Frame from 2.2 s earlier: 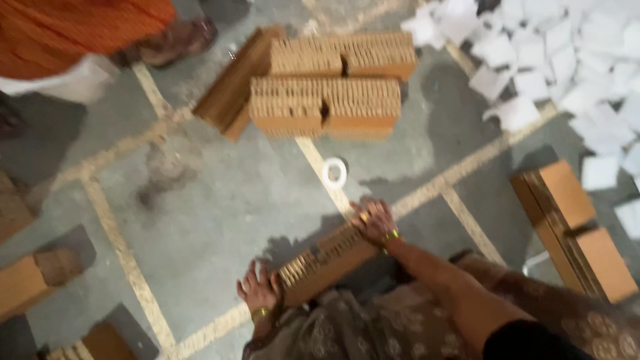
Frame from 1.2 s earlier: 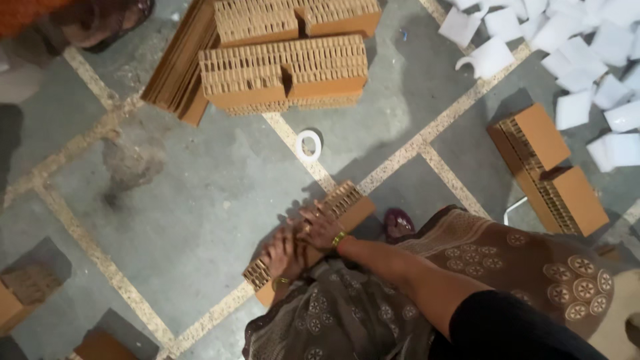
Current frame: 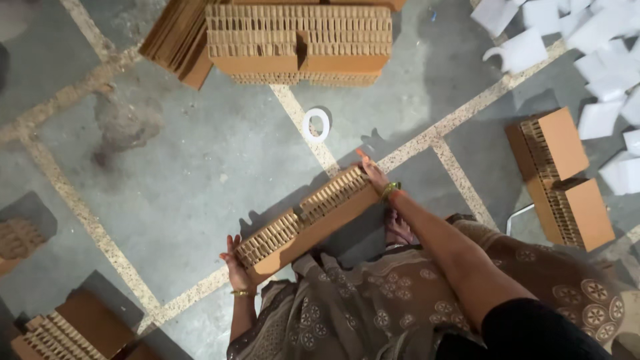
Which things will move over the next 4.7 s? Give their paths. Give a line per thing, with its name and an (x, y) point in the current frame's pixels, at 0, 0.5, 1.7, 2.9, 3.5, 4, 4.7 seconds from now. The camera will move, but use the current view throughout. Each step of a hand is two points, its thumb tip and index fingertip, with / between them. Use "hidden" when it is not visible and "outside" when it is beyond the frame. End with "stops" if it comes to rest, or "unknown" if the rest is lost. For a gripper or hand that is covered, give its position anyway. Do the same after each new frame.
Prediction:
honeycomb cardboard block with brown edge boards: (307, 222) (307, 221) (309, 224) (296, 212) (276, 226) (279, 232) (226, 294)
left hand: (217, 260)/(227, 240) (222, 255)/(233, 237) (204, 284)/(225, 264) (233, 257)/(246, 247) (232, 255)/(242, 249) (233, 243)/(245, 248) (266, 332)/(164, 289)
right hand: (367, 158)/(359, 151) (360, 165)/(356, 154) (385, 159)/(372, 164) (348, 163)/(344, 147) (316, 212)/(308, 192) (313, 222)/(302, 205) (245, 277)/(222, 254)

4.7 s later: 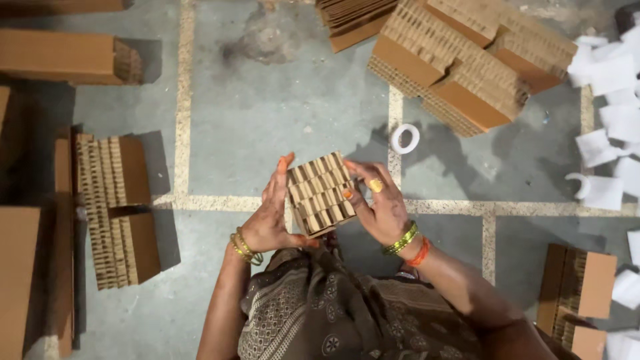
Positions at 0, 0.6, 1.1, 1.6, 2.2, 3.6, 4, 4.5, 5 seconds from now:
honeycomb cardboard block with brown edge boards: (320, 195) (315, 194) (309, 196) (309, 200) (301, 200) (387, 197) (356, 201) (360, 198) (360, 194)
left hand: (315, 249)/(282, 159) (300, 239)/(294, 194) (294, 246)/(291, 202) (304, 239)/(273, 174) (303, 238)/(271, 171) (340, 205)/(326, 168) (272, 174)/(262, 166) (322, 181)/(320, 163) (320, 178)/(319, 162)
right hand: (346, 191)/(347, 161) (225, 227)/(198, 195) (221, 219)/(198, 186) (263, 168)/(250, 122) (275, 229)/(255, 183) (467, 193)/(456, 185) (434, 199)/(432, 198) (401, 199)/(413, 185) (403, 193)/(410, 185)

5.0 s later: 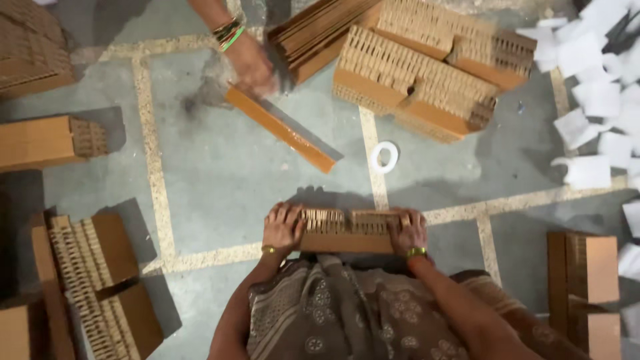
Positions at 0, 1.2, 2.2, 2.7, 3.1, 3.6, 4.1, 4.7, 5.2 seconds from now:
left hand: (302, 222)/(298, 206) (317, 229)/(312, 210) (324, 236)/(318, 217) (338, 238)/(334, 216) (321, 227)/(314, 209) (291, 227)/(287, 211) (279, 228)/(270, 214) (268, 244)/(268, 245) (266, 230)/(272, 242)
right hand: (389, 220)/(396, 209) (361, 225)/(362, 208) (366, 227)/(369, 207) (339, 232)/(340, 216) (351, 231)/(351, 212) (396, 216)/(400, 198) (405, 215)/(413, 199) (423, 225)/(419, 233) (432, 216)/(423, 223)

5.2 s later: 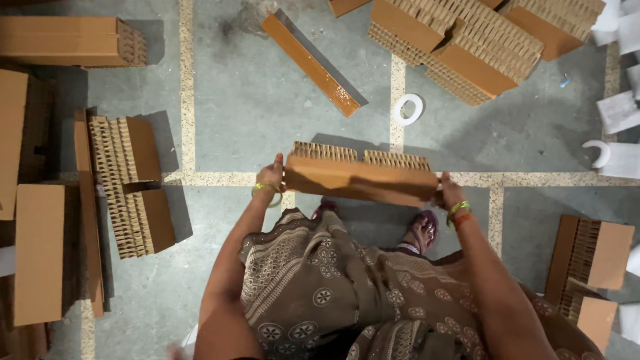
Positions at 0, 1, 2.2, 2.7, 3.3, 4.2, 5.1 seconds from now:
left hand: (280, 157)/(284, 172) (371, 166)/(369, 153) (295, 160)/(296, 158) (330, 164)/(328, 152) (359, 175)/(356, 162) (305, 159)/(302, 155) (290, 163)/(288, 167)
right hand: (443, 170)/(432, 178) (375, 175)/(375, 162) (424, 161)/(423, 157) (390, 171)/(391, 163) (360, 179)/(362, 163) (415, 160)/(415, 159) (433, 164)/(432, 165)

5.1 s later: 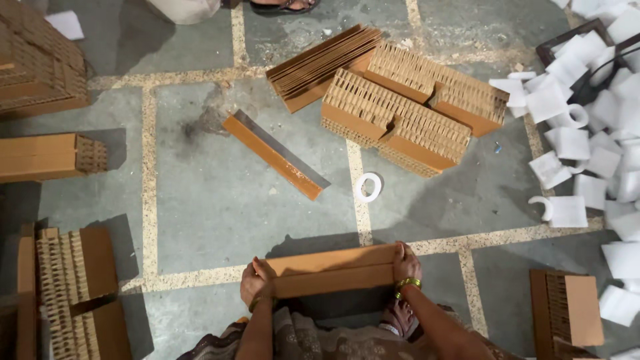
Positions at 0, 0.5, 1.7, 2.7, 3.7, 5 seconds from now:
honeycomb cardboard block with brown edge boards: (332, 271) (327, 256) (329, 265) (324, 259) (329, 263) (329, 269)
left hand: (259, 258)/(258, 261) (265, 234)/(257, 227) (329, 257)/(324, 241) (272, 244)/(265, 233) (335, 282)/(341, 246) (329, 276)/(327, 249)
right hand: (400, 242)/(399, 241) (377, 247)/(380, 228) (328, 269)/(330, 247) (382, 273)/(370, 246) (348, 279)/(348, 243) (343, 271)/(341, 247)

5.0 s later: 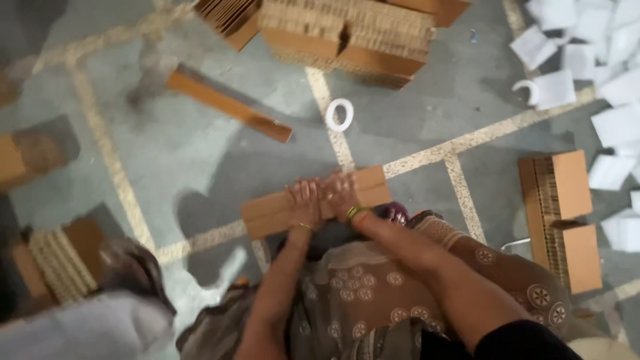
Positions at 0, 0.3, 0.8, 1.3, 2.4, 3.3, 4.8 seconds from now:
left hand: (317, 209)/(309, 183) (324, 206)/(313, 179) (307, 202)/(305, 177) (267, 226)/(263, 196) (251, 208)/(239, 206) (251, 180)/(250, 179) (318, 175)/(311, 168)
right hand: (331, 201)/(324, 179) (326, 201)/(318, 178) (339, 195)/(326, 175) (379, 194)/(358, 170) (378, 165)/(387, 169) (358, 160)/(364, 152) (315, 179)/(319, 177)

